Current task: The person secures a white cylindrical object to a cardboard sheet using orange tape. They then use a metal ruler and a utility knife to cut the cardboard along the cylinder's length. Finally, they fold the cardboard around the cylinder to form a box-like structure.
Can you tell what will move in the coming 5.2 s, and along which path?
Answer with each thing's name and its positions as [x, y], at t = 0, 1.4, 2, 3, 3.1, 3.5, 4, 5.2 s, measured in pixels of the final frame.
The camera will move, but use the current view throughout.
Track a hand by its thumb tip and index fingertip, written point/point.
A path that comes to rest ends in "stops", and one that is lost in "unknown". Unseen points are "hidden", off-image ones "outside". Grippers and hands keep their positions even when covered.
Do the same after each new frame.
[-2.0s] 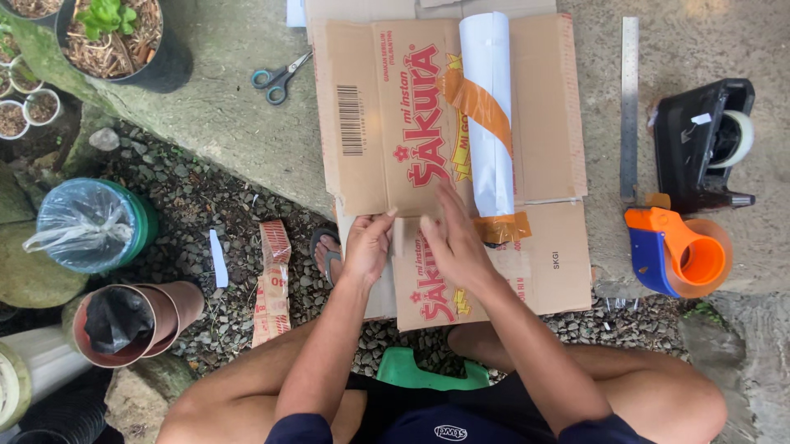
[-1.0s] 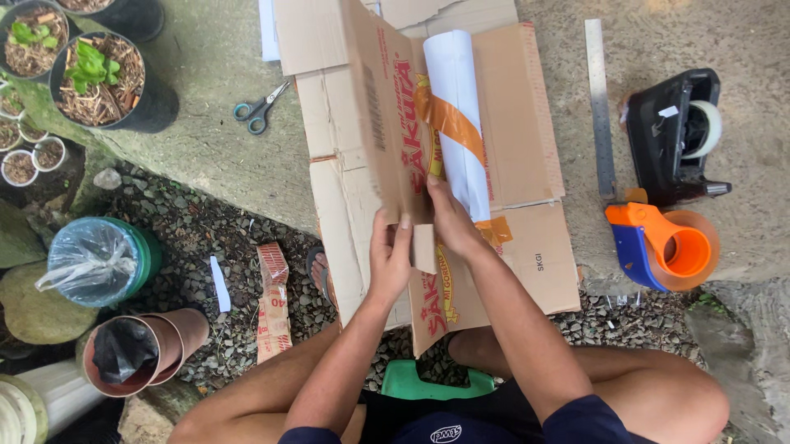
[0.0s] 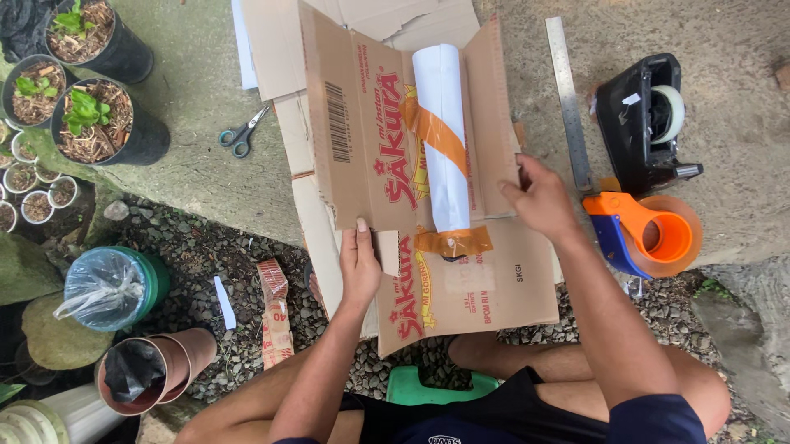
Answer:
Sakura cardboard sheet with taped white roll: [432, 185] [459, 181] [462, 177] [459, 175] [458, 172] [447, 184] [418, 250] [421, 258]
left hand: [362, 225]/[371, 214] [443, 198]/[439, 163] [452, 175]/[440, 143] [469, 178]/[438, 136] [467, 173]/[436, 136] [429, 147]/[441, 106] [366, 255]/[390, 206] [351, 342]/[326, 277]
right hand: [505, 185]/[508, 165] [457, 216]/[459, 182] [466, 208]/[463, 184] [474, 174]/[474, 156] [477, 168]/[473, 158] [444, 199]/[474, 148] [433, 270]/[404, 214] [438, 322]/[422, 300]

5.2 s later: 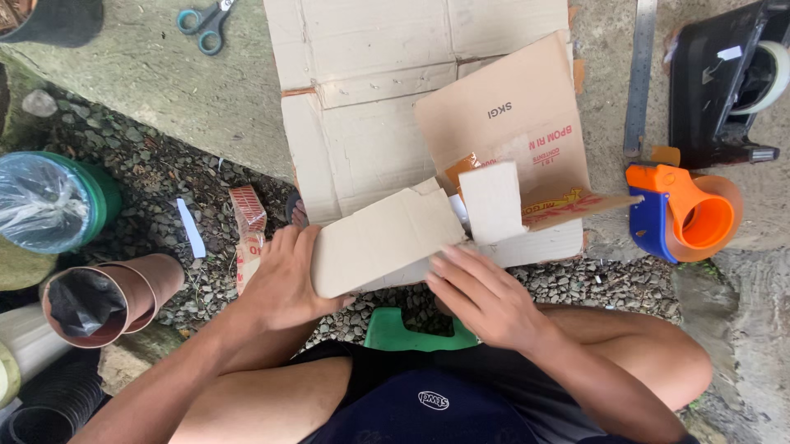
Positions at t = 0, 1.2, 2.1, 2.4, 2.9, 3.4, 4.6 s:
Sakura cardboard sheet with taped white roll: [438, 220] [483, 299] [483, 259] [518, 242] [546, 227] [502, 144] [419, 143]
orange and blue tape dispenser: [683, 212] [683, 212] [683, 212] [683, 212] [683, 212] [683, 212] [708, 214]
left hand: [345, 304]/[318, 226] [349, 347]/[324, 273] [374, 357]/[334, 273] [417, 334]/[362, 268] [448, 329]/[397, 279] [454, 275]/[415, 217] [394, 270]/[324, 226]
right hand: [452, 297]/[440, 273] [540, 341]/[570, 302] [569, 368]/[674, 377] [506, 342]/[538, 274] [476, 276]/[477, 243] [514, 237]/[529, 193] [660, 227]/[712, 228]

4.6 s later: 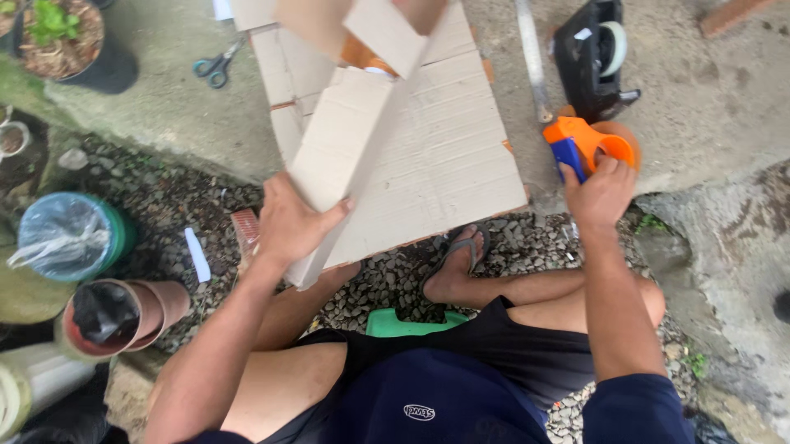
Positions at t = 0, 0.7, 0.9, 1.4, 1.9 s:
Sakura cardboard sheet with taped white roll: [355, 105] [395, 125] [402, 123] [403, 112] [399, 106]
orange and blue tape dispenser: [590, 148] [503, 198] [460, 214] [413, 206] [382, 181]
left hand: [351, 205]/[293, 186] [360, 205]/[319, 159] [365, 203]/[336, 160] [348, 181]/[342, 160] [342, 177]/[346, 162]
right hand: [565, 170]/[599, 160] [515, 221]/[529, 207] [481, 243]/[488, 225] [439, 228]/[434, 219] [419, 204]/[412, 194]

